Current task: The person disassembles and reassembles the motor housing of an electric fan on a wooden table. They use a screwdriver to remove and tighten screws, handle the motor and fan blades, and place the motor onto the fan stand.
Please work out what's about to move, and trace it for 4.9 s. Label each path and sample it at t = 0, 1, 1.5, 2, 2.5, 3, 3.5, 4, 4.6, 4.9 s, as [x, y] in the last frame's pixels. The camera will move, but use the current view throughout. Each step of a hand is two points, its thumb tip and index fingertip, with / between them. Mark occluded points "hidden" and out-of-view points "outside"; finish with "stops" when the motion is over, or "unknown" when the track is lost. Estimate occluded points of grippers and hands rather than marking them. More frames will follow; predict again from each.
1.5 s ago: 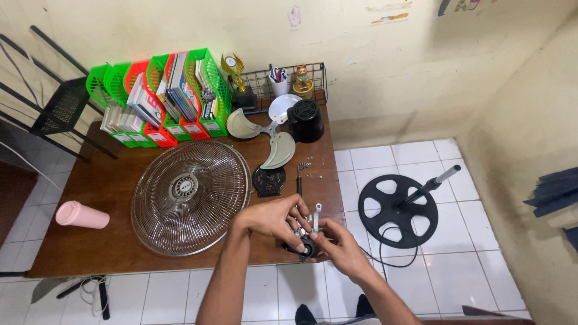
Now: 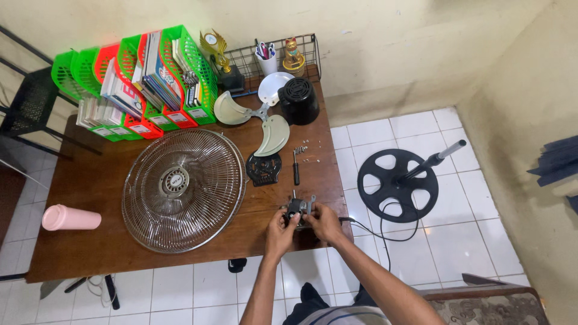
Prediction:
left hand: [297, 216]/[292, 209] [302, 217]/[297, 215] [298, 221]/[291, 207] [296, 230]/[295, 204] [297, 226]/[293, 201] [296, 228]/[293, 205] [288, 224]/[286, 205] [290, 212]/[294, 196] [301, 213]/[294, 201] [299, 212]/[292, 202]
right hand: [305, 217]/[308, 211] [311, 219]/[319, 215] [313, 231]/[299, 200] [305, 223]/[298, 201] [305, 219]/[300, 199] [301, 219]/[293, 198] [304, 221]/[291, 194] [307, 220]/[301, 190] [311, 209]/[310, 187] [328, 175]/[327, 169]

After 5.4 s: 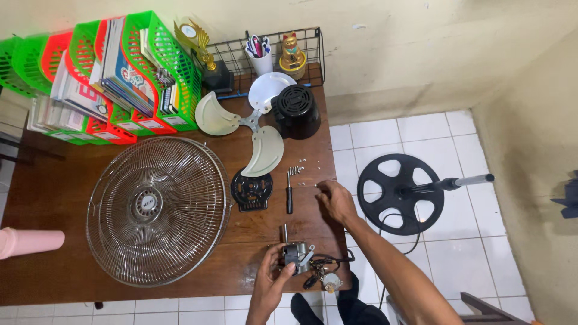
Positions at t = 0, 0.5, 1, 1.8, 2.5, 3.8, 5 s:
small silver screw: [316, 185] [315, 183] [330, 226] hidden hidden hidden hidden
right hand: [319, 195]/[321, 186] [318, 186]/[316, 184] [331, 231]/[330, 227] [298, 285]/[298, 280] [292, 283]/[295, 280] [290, 289]/[289, 283] [290, 283]/[293, 279]

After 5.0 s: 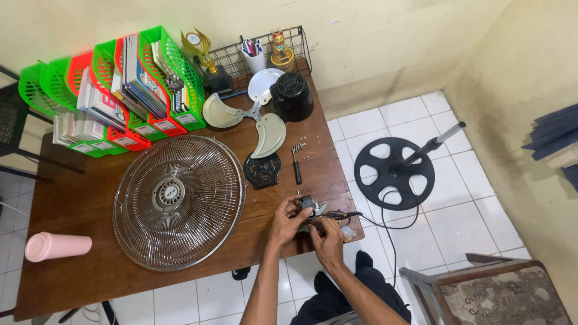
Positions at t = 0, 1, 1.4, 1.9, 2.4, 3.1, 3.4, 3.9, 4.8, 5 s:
left hand: [310, 211]/[302, 197] [310, 212]/[302, 197] [311, 211]/[303, 197] [310, 211]/[303, 197] [311, 211]/[303, 197] [312, 208]/[304, 197] [302, 208]/[295, 198] [299, 204]/[293, 195] [303, 169]/[292, 163] [299, 175]/[290, 168]
right hand: [311, 226]/[312, 222] [311, 226]/[313, 223] [310, 225]/[313, 222] [309, 227]/[311, 222] [311, 226]/[314, 226] [327, 234]/[328, 223] [331, 227]/[331, 214] [335, 205]/[333, 193] [309, 175]/[307, 170] [311, 177]/[308, 172]

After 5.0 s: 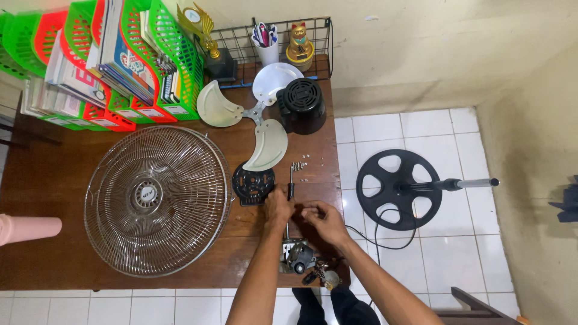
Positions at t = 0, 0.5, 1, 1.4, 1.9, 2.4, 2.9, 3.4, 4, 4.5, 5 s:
black-handled screwdriver: [291, 186] [291, 188] [288, 247] [323, 291] [349, 323] [320, 303] [315, 305] [314, 305] hidden hidden [308, 300]
left hand: [293, 200]/[285, 190] [295, 203]/[288, 195] [303, 267]/[292, 253] [311, 303]/[307, 276] [311, 271]/[309, 246] [305, 266]/[299, 244] [305, 270]/[300, 247] [304, 271]/[298, 248] [282, 251]/[283, 231] [285, 257]/[292, 243] [284, 272]/[289, 253]
right hand: [305, 214]/[303, 206] [316, 228]/[314, 219] [306, 271]/[297, 260] [343, 314]/[338, 303] outside/[356, 319] [315, 310]/[317, 296] [315, 313]/[317, 295] [311, 310]/[313, 293] [313, 293]/[306, 266] [314, 296]/[306, 266] [309, 305]/[307, 280]

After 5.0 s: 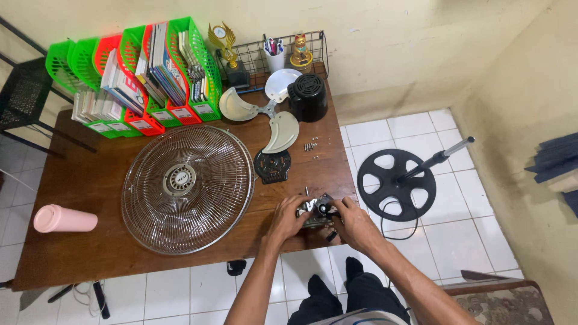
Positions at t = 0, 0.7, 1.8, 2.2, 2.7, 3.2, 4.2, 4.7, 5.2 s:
right hand: [334, 219]/[330, 201] [329, 221]/[331, 211] [329, 237]/[330, 221] [332, 233]/[326, 208] [331, 225]/[323, 209] [326, 227]/[323, 207] [328, 220]/[324, 210] [329, 224]/[321, 213] [325, 220]/[320, 206]

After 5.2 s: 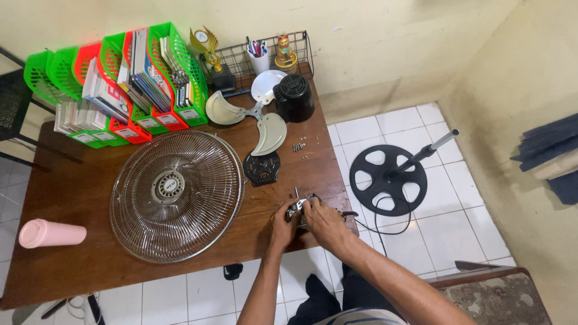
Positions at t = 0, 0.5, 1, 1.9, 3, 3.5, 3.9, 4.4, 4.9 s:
left hand: [297, 213]/[297, 199] [296, 215]/[298, 199] [305, 228]/[300, 199] [302, 227]/[298, 199] [307, 227]/[297, 202] stops
right hand: [316, 220]/[310, 207] [314, 221]/[308, 208] [319, 227]/[324, 214] [317, 222]/[324, 217] [316, 222]/[322, 221] [315, 226]/[322, 225] [316, 218]/[326, 214] [322, 225]/[323, 223] [316, 225]/[321, 223]

